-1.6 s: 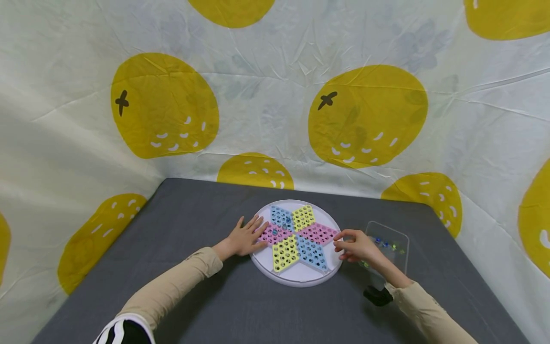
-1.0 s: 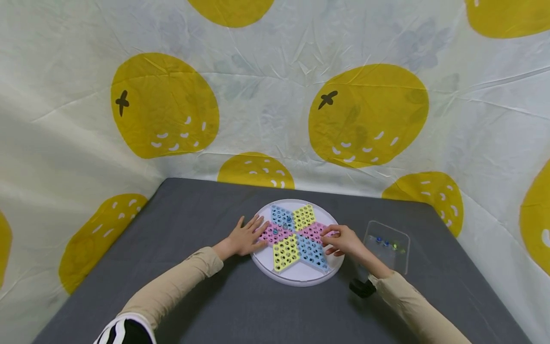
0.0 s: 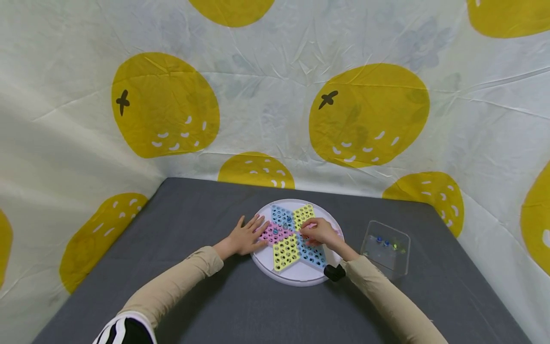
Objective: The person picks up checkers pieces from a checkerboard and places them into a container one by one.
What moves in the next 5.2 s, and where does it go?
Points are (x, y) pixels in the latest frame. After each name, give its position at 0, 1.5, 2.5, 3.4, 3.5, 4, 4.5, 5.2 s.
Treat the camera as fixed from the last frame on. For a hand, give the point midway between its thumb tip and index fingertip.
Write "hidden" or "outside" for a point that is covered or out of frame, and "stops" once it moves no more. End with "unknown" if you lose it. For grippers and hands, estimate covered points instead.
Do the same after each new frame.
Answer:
blue glass marble: (291, 227) (291, 226) (293, 225) (300, 230) (301, 232) (306, 237) (316, 242) (334, 242)
right hand: (306, 231) (294, 221) (297, 221) (305, 229) (307, 230) (311, 238) (322, 242) (339, 244)

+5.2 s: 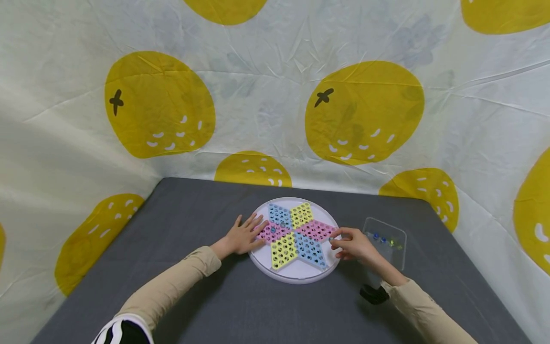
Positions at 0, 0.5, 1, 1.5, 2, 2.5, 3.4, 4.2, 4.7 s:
blue glass marble: (331, 240) (347, 243) (370, 241) (387, 240) (394, 240) (389, 247) (383, 269) stops
right hand: (336, 241) (354, 244) (376, 243) (392, 241) (400, 241) (399, 242) (395, 241) (382, 239) (362, 239)

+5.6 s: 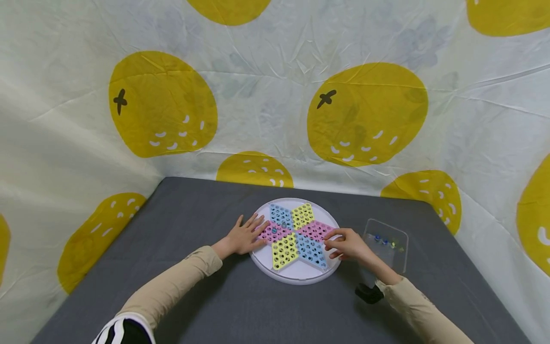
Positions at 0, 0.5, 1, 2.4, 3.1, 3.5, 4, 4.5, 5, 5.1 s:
blue glass marble: (284, 226) (284, 226) (284, 226) (284, 226) (284, 227) (284, 227) (287, 228) (293, 233) (300, 238) (302, 240)
right hand: (330, 242) (314, 241) (300, 239) (289, 226) (289, 226) (290, 227) (292, 229) (298, 235) (306, 241) (308, 242)

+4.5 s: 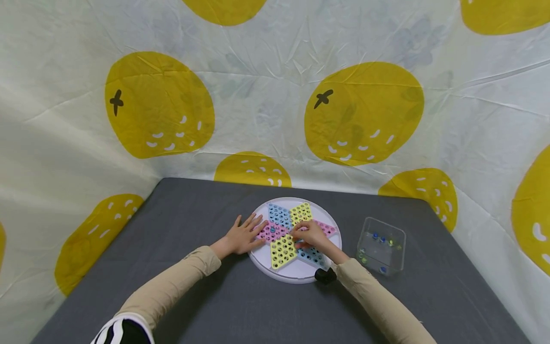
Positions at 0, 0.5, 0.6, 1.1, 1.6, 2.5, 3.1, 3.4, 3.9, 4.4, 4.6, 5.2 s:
blue glass marble: (291, 232) (299, 237) (300, 239) (310, 244) (323, 245) (355, 246) (373, 244) (381, 242) (389, 240) hidden hidden hidden
right hand: (297, 234) (304, 240) (306, 241) (315, 246) (328, 248) (361, 247) (380, 245) (387, 244) (395, 243) (394, 243) (393, 244) (383, 242)

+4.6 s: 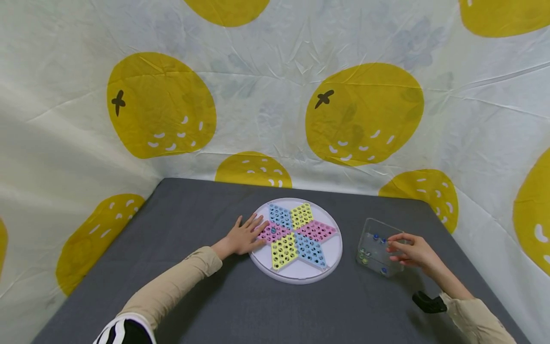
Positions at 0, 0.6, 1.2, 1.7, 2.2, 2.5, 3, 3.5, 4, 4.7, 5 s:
right hand: (394, 244) (384, 242) (362, 240) (342, 239) (317, 235) (302, 233) (286, 235) (282, 232) stops

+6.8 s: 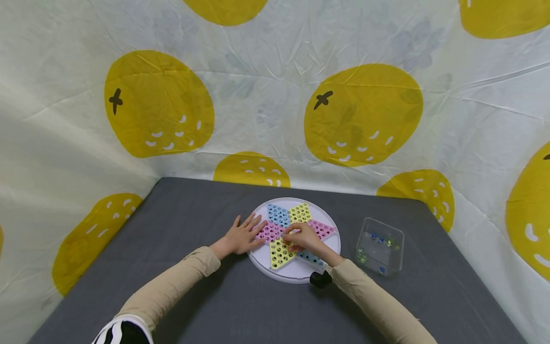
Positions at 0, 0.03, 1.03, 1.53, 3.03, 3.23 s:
blue glass marble: (284, 235) (284, 235) (309, 245) (326, 243) (388, 247) (391, 246)
right hand: (289, 237) (290, 237) (314, 248) (332, 246) (393, 250) (395, 250)

